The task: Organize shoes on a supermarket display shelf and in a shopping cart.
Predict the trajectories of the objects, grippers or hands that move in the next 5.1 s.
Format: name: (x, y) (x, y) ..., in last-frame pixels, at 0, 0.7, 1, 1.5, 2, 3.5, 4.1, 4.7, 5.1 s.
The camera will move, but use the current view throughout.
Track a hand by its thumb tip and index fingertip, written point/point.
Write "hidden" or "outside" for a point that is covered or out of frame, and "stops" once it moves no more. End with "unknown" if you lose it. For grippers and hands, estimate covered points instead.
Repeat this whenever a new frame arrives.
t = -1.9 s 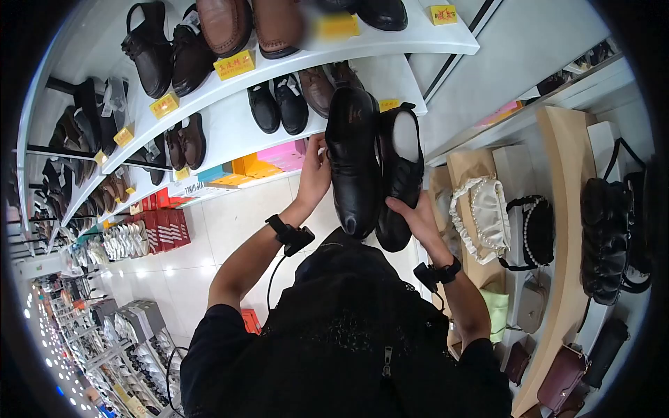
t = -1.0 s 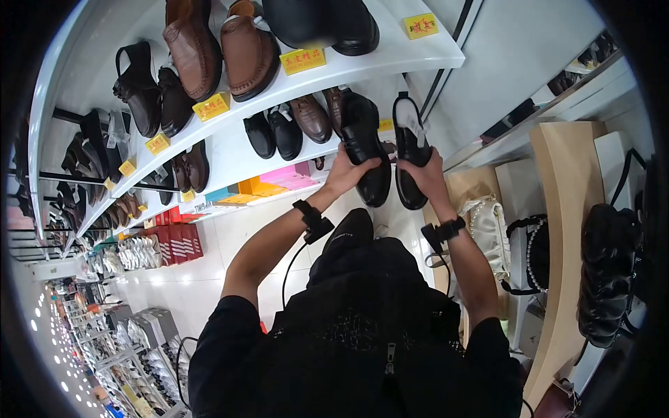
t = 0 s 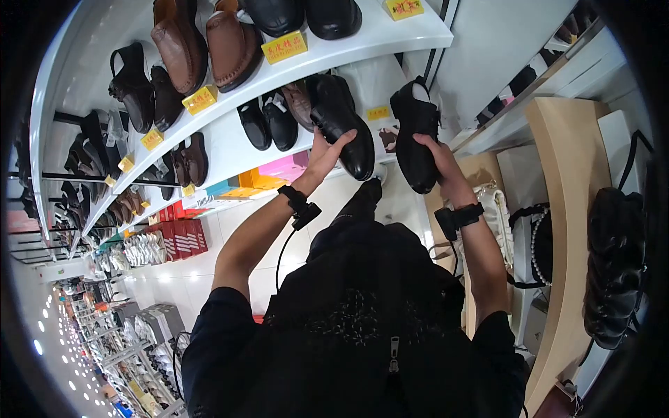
black leather lace-up shoe: (343, 123) (350, 143) (361, 149) (355, 148) (349, 150) (283, 12) outside outside outside
black leather lace-up shoe with white stuffing and tag: (416, 136) (390, 147) (399, 148) (396, 146) (400, 146) outside outside outside outside
left hand: (354, 131)/(331, 119) (367, 167)/(325, 129) (368, 177)/(339, 133) (370, 178)/(336, 134) (370, 178)/(334, 139) (310, 24)/(257, 10) outside outside outside
right hand: (419, 135)/(410, 141) (377, 169)/(416, 139) (385, 168)/(421, 139) (380, 171)/(411, 141) (393, 181)/(406, 147) outside outside outside outside

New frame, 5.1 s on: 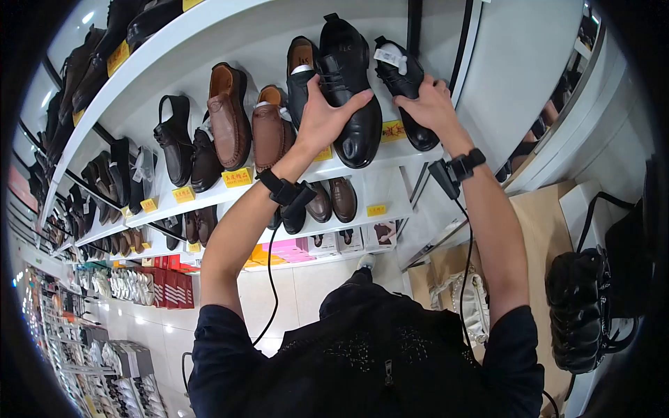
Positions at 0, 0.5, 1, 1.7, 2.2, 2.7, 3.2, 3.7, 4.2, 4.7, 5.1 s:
black leather lace-up shoe: (349, 91) (336, 98) (338, 100) (339, 106) (343, 105) (344, 108) (332, 109) (320, 110) (325, 114) (327, 119) (330, 131)
black leather lace-up shoe with white stuffing and tag: (406, 92) (407, 94) (406, 93) (411, 98) (411, 100) (409, 100) (412, 104) (413, 105) (413, 106) (410, 96) (410, 84)
left hand: (370, 96)/(318, 80) (356, 102)/(305, 86) (357, 104)/(309, 90) (356, 111)/(315, 94) (362, 110)/(322, 94) (361, 114)/(326, 98) unknown
right hand: (397, 100)/(426, 81) (394, 99)/(419, 88) (394, 99)/(418, 81) (398, 101)/(417, 92) (398, 105)/(412, 94) (396, 105)/(413, 98) (397, 108)/(418, 101) (399, 111)/(416, 98) (400, 111)/(413, 97) (394, 95)/(413, 87) (397, 89)/(427, 71)

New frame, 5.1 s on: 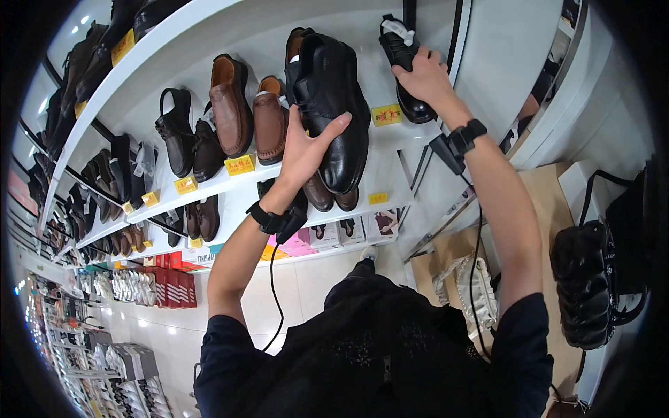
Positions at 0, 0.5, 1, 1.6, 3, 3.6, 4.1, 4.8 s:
black leather lace-up shoe: (332, 112) (338, 194) (341, 238) (371, 169) (372, 162) (371, 163) (371, 168) (370, 176)
black leather lace-up shoe with white stuffing and tag: (408, 69) (411, 169) (397, 242) (398, 188) (391, 177) stops
left hand: (347, 118)/(313, 104) (361, 223)/(319, 187) (356, 253)/(332, 228) (383, 172)/(357, 153) (382, 165)/(357, 147) (385, 166)/(354, 154) (384, 169)/(352, 163) (287, 253)/(291, 245)
right hand: (395, 74)/(424, 56) (413, 201)/(438, 165) (391, 260)/(413, 234) (394, 192)/(411, 180) (385, 178)/(398, 165) (386, 185)/(403, 173) (370, 215)/(375, 208) (306, 234)/(306, 231)

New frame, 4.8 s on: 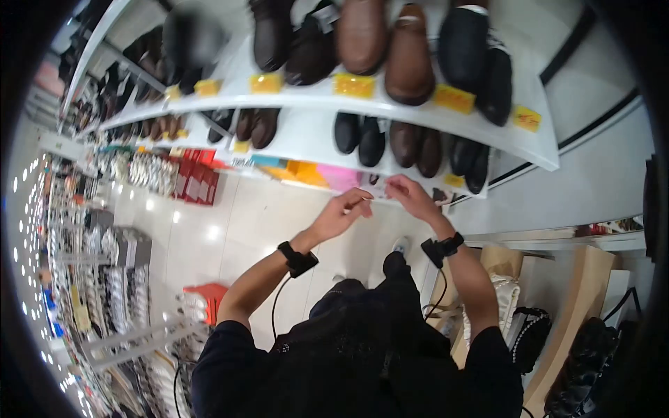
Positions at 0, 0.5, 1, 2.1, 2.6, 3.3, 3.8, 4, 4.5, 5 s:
left hand: (366, 206)/(372, 197) (183, 255)/(189, 252) (115, 207)/(117, 204) (77, 192)/(75, 199) (76, 202)/(75, 207) (67, 197)/(67, 201) (64, 198)/(64, 201) (63, 196)/(63, 199) (64, 190)/(64, 191) (63, 185)/(63, 186)
right hand: (388, 190)/(386, 185) (253, 201)/(254, 197) (147, 163)/(149, 162) (88, 145)/(90, 145) (79, 168)/(80, 169) (72, 170)/(73, 171) (68, 178)/(69, 179) stops

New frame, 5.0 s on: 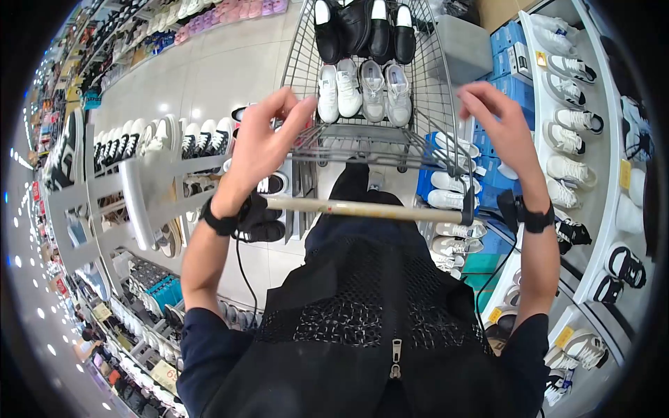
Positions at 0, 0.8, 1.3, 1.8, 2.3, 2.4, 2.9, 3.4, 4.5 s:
white and grey sneaker with brown heel: (373, 91) (371, 90) (371, 90) (373, 94) (369, 98) (363, 99) (369, 66) (380, 190) (372, 201)
white and grey sneaker with brown heel and tag: (398, 94) (395, 87) (396, 89) (396, 92) (400, 100) (398, 103) (438, 82) (456, 218) (425, 222)
left hand: (324, 95)/(307, 114) (374, 95)/(372, 83) (373, 93)/(375, 87) (372, 86)/(370, 87) (376, 76)/(366, 78) (372, 78)/(364, 81) (346, 61)/(351, 54) (359, 181)/(363, 162) (377, 227)/(358, 171)
right hand: (456, 89)/(450, 90) (395, 95)/(395, 87) (398, 95)/(397, 92) (395, 89)/(396, 85) (390, 83)/(401, 88) (391, 85)/(402, 89) (463, 88)/(466, 82) (482, 199)/(479, 193) (409, 240)/(446, 202)

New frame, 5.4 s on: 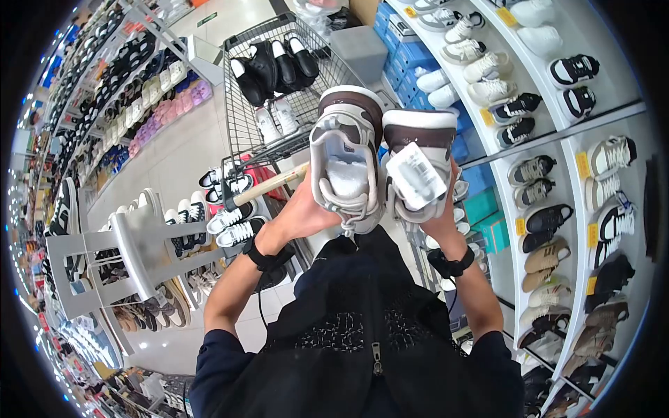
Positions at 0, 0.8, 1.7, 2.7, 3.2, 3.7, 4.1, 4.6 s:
white and grey sneaker with brown heel: (346, 162) (477, 250) (493, 303) (421, 322) (430, 335) (459, 369) (466, 381) (469, 368)
white and grey sneaker with brown heel and tag: (418, 165) (500, 244) (508, 314) (439, 346) (442, 358) (469, 389) (477, 405) (488, 409)
left hand: (351, 220)/(344, 156) (455, 289)/(471, 242) (493, 322)/(491, 285) (404, 337)/(428, 295) (421, 345)/(435, 313) (454, 379)/(461, 357) (463, 390)/(467, 371) (474, 374)/(473, 355)
right hand: (398, 200)/(444, 153) (474, 272)/(481, 257) (496, 331)/(512, 306) (424, 359)/(451, 340) (432, 371)/(451, 357) (458, 403)/(474, 387) outside/(480, 404) outside/(492, 409)

